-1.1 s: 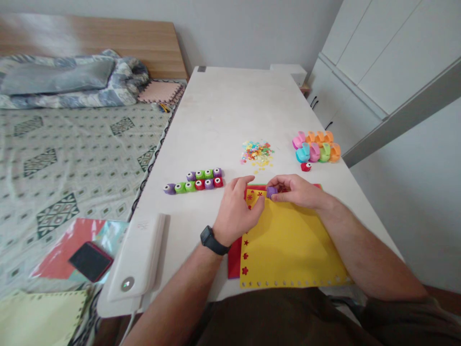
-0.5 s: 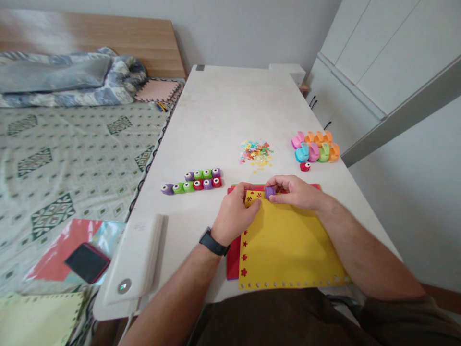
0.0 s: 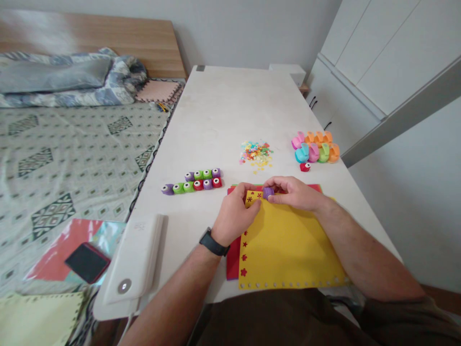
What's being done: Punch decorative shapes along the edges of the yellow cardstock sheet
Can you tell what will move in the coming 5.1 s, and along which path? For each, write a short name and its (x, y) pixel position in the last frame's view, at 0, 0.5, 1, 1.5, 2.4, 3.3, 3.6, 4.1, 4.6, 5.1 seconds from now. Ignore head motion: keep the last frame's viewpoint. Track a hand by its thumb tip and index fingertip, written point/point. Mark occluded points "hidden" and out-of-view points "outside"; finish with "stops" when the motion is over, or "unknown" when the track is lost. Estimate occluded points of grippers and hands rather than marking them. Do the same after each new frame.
left hand: (259, 201)/(257, 191) (259, 200)/(257, 191) (263, 200)/(258, 191) (266, 201)/(260, 203) (263, 200)/(257, 206) (263, 200)/(257, 206) (263, 199)/(257, 206) (263, 200)/(257, 206) (263, 200)/(257, 207) (273, 202)/(263, 204)

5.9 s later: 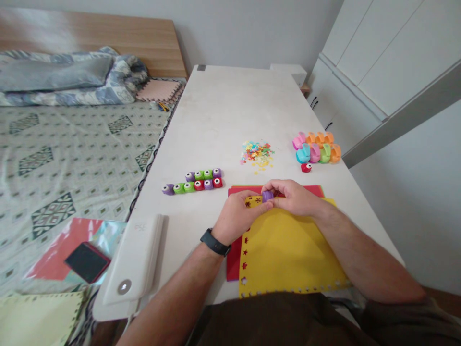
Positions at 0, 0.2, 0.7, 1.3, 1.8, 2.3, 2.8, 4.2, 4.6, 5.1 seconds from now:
small purple craft punch: (268, 196) (268, 194) (269, 188) (272, 178) (275, 168) (317, 163) (318, 170) (315, 168) stops
left hand: (273, 203)/(265, 201) (271, 202)/(262, 201) (264, 202)/(259, 203) (261, 203)/(258, 206) (259, 203)/(256, 207) (258, 203)/(254, 207) (259, 203)/(254, 208) (258, 203)/(254, 209) (257, 204)/(254, 207) (256, 205)/(258, 202)
right hand: (268, 203)/(264, 198) (268, 201)/(264, 194) (269, 193)/(265, 188) (272, 179)/(270, 179) (274, 167)/(273, 166) (319, 162)/(314, 163) (315, 171)/(317, 166) (318, 164)/(321, 161) (248, 163)/(249, 155) (187, 178)/(188, 171)

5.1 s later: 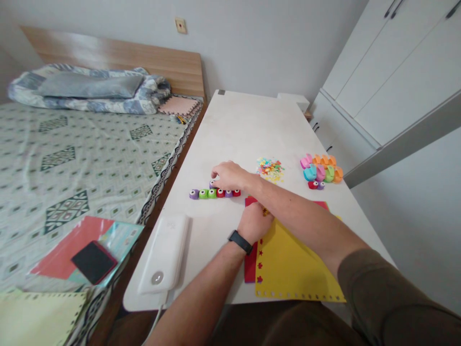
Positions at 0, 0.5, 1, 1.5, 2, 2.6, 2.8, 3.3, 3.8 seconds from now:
small purple craft punch: (213, 184) (215, 175) (280, 184) (286, 202) (286, 206) (287, 205) (288, 205) stops
left hand: (272, 212)/(273, 211) (272, 211)/(273, 211) (274, 211)/(270, 215) (276, 210)/(272, 214) (279, 209)/(275, 211) (288, 210)/(286, 208) stops
right hand: (213, 184)/(213, 179) (216, 176)/(216, 174) (281, 188)/(283, 183) (288, 207)/(284, 197) (289, 212)/(282, 201) (289, 211)/(284, 202) (290, 210)/(284, 201) (291, 211)/(284, 202) (292, 215)/(287, 205)

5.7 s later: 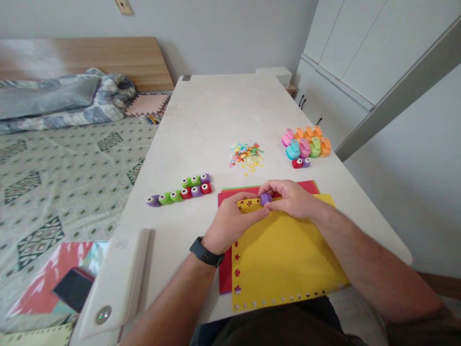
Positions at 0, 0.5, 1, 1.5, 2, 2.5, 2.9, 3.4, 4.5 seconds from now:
yellow cardstock sheet: (285, 250) (285, 250) (285, 249) (285, 250) (284, 251) (284, 250) (285, 249) (295, 254) (298, 254)
small purple craft punch: (266, 199) (265, 200) (265, 199) (267, 182) (269, 176) (268, 171) (284, 161) (322, 159) (312, 163)
left hand: (270, 210)/(262, 200) (270, 209)/(262, 202) (269, 211)/(261, 200) (259, 206)/(258, 203) (259, 206)/(258, 204) (256, 206)/(258, 204) (255, 206)/(257, 204) (256, 207)/(256, 209) (256, 209)/(256, 211)
right hand: (266, 208)/(261, 199) (265, 210)/(260, 200) (265, 209)/(260, 199) (267, 183)/(264, 181) (272, 170)/(265, 177) (269, 168)/(265, 171) (286, 160)/(284, 157) (320, 158)/(323, 156) (272, 175)/(272, 176)

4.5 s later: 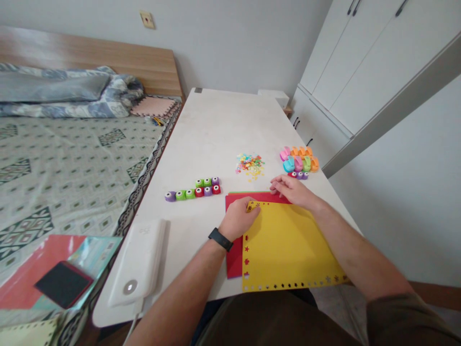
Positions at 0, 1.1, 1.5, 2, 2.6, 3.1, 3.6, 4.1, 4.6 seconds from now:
yellow cardstock sheet: (291, 244) (288, 246) (288, 246) (284, 245) (283, 244) (280, 233) stops
small green craft punch: (200, 184) (200, 184) (200, 184) (200, 182) (221, 169) (269, 186) (267, 189) stops
left hand: (259, 208)/(259, 210) (257, 208)/(257, 213) (258, 209)/(257, 213) (256, 209)/(259, 209) (256, 208)/(256, 211) (252, 198)/(252, 201) stops
right hand: (274, 182)/(272, 183) (264, 187)/(263, 188) (230, 182)/(231, 177) (199, 183)/(199, 179) (222, 169)/(224, 168) (270, 188)/(271, 183) (269, 193)/(268, 186) stops

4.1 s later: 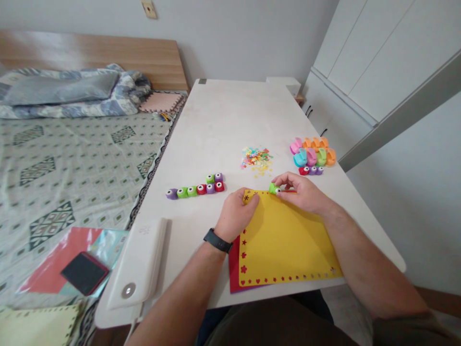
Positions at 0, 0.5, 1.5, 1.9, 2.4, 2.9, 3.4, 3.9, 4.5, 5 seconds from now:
right hand: (277, 194)/(277, 187) (279, 193)/(279, 187) (279, 194)/(279, 187) (277, 198)/(274, 188) (276, 199)/(271, 187) (276, 199)/(269, 187) (275, 200)/(269, 188) (274, 201)/(267, 189) (274, 201)/(268, 193) (273, 201)/(269, 194)

